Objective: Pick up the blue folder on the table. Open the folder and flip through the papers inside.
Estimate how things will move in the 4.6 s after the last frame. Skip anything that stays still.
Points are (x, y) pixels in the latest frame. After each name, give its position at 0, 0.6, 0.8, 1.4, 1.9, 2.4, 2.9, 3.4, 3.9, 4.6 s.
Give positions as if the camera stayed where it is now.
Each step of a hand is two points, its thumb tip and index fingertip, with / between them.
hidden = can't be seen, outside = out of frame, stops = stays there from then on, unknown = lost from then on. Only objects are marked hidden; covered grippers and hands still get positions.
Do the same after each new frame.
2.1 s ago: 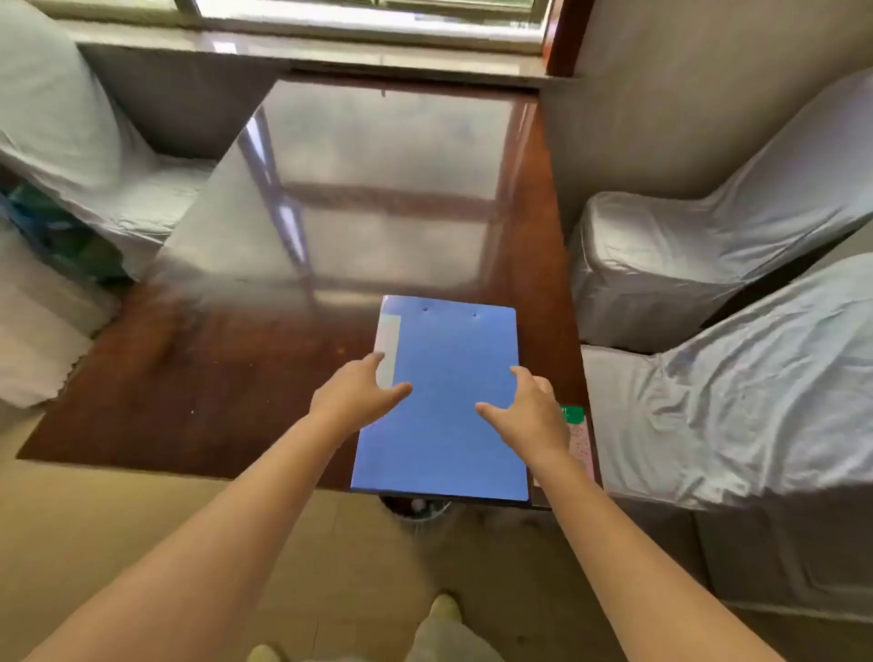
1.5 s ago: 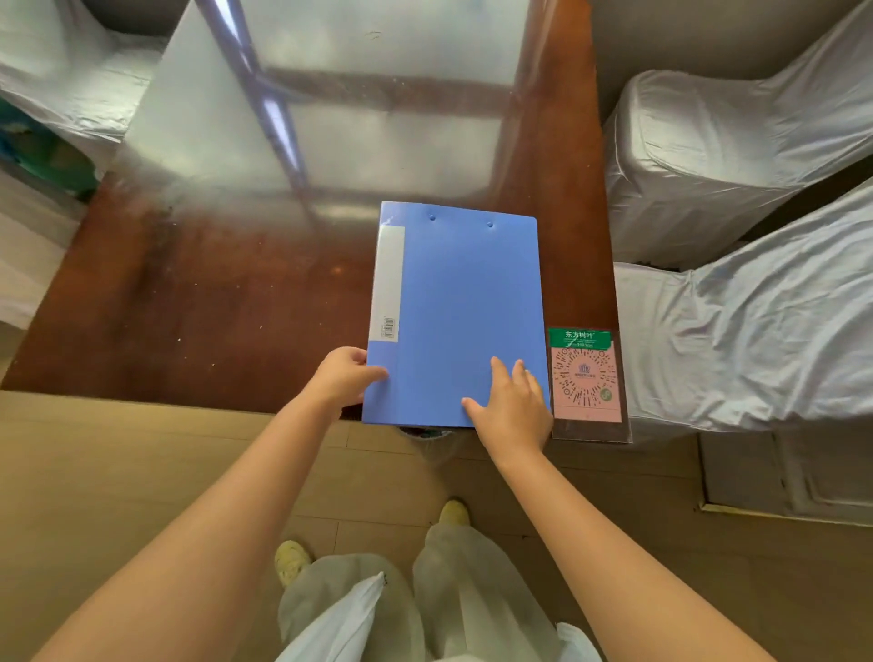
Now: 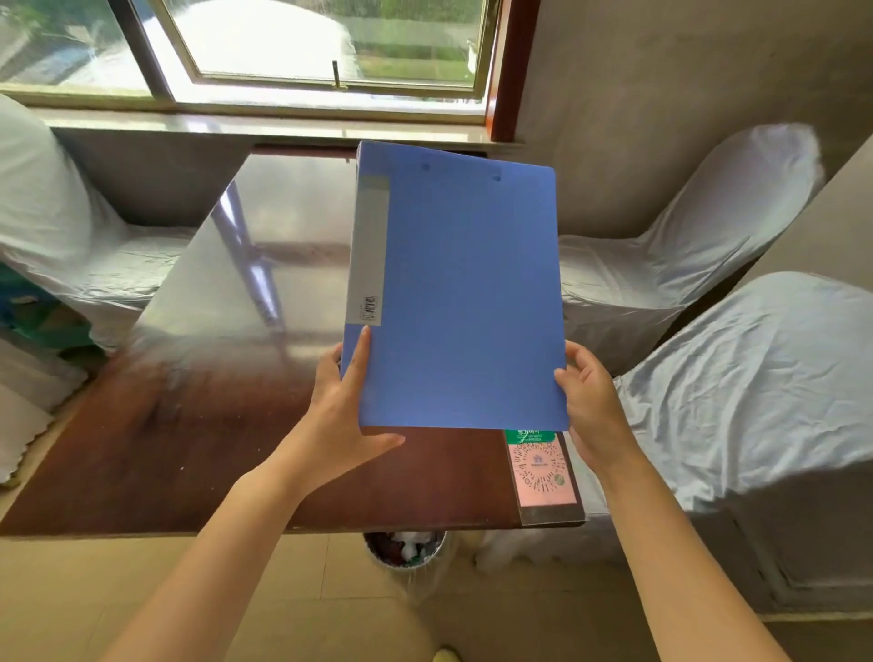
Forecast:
blue folder: (457, 289) (450, 292) (374, 259) (357, 245) (375, 259) (374, 262) (363, 247) (360, 243) (366, 247) (371, 252)
clipped drink menu pages: hidden (472, 293) (492, 262) (496, 248) (511, 230) (456, 251) (460, 248) (454, 243) (459, 242) (435, 246)
left hand: (401, 438)/(360, 323) (345, 372)/(343, 320) (360, 346)/(373, 336) (353, 391)/(338, 353) (377, 395)/(366, 352) (379, 392)/(389, 365) (370, 401)/(361, 350) (367, 400)/(358, 348) (376, 400)/(359, 343) (388, 393)/(388, 349)
right hand: (550, 362)/(538, 341) (547, 347)/(559, 324) (570, 331)/(593, 301) (589, 357)/(615, 283) (542, 305)/(546, 242) (302, 403)/(310, 314) (623, 375)/(619, 288) (611, 339)/(616, 330) (706, 290)/(675, 248) (343, 394)/(341, 323)

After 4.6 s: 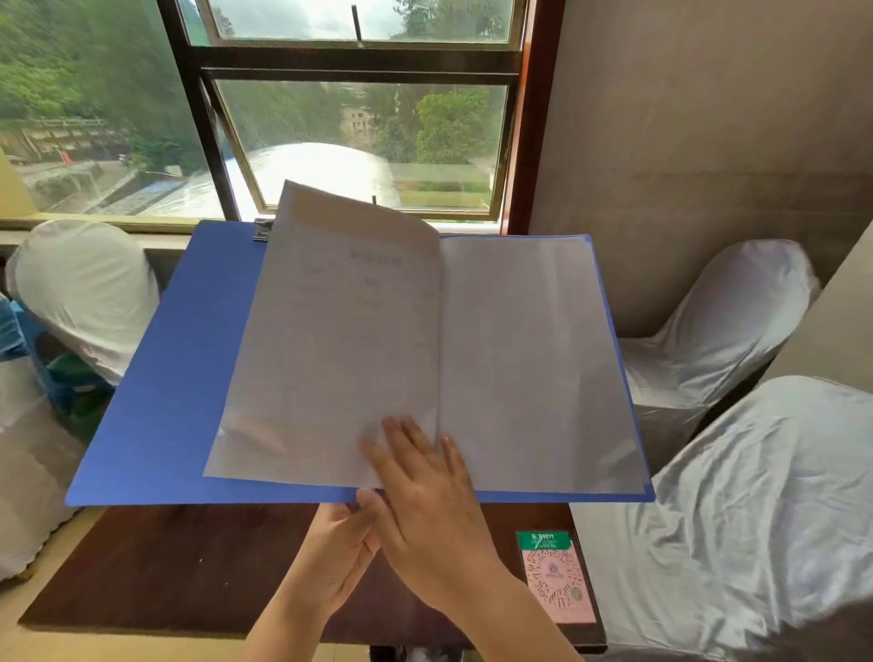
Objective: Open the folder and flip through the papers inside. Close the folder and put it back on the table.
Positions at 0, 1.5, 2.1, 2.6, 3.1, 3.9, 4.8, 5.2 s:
blue folder: (389, 366) (368, 362) (372, 364) (386, 371) (367, 377) (359, 379) (444, 382) (441, 441)
clipped drink menu pages: (439, 362) (415, 359) (425, 362) (438, 370) (414, 371) (395, 379) hidden hidden
left hand: (396, 486)/(399, 446) (366, 491)/(358, 438) (378, 498)/(367, 442) (389, 511)/(380, 455) (366, 511)/(349, 444) (323, 488)/(324, 424) (334, 446)/(345, 426) (345, 496)/(351, 470)
right hand: (358, 485)/(361, 423) (593, 419)/(594, 412) (461, 386)/(456, 353) (326, 501)/(329, 441) (578, 405)/(595, 339) (570, 435)/(577, 379) (550, 429)/(537, 397) (523, 494)/(521, 473)

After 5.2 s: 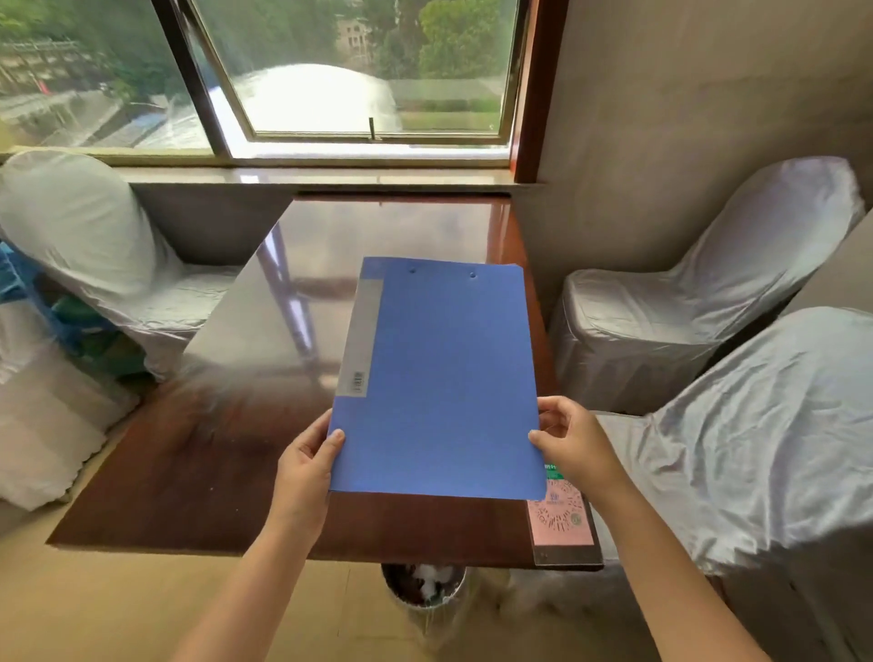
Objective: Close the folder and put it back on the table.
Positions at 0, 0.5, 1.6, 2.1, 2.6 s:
blue folder: (441, 375) (443, 444) (445, 452) stops
left hand: (342, 431)/(347, 405) (368, 486)/(370, 468) (405, 552)/(417, 502) (394, 579)/(408, 529) (395, 578)/(408, 525)
right hand: (525, 428)/(524, 407) (513, 487)/(507, 472) (485, 558)/(477, 506) (488, 563)/(480, 517) (488, 560)/(481, 513)

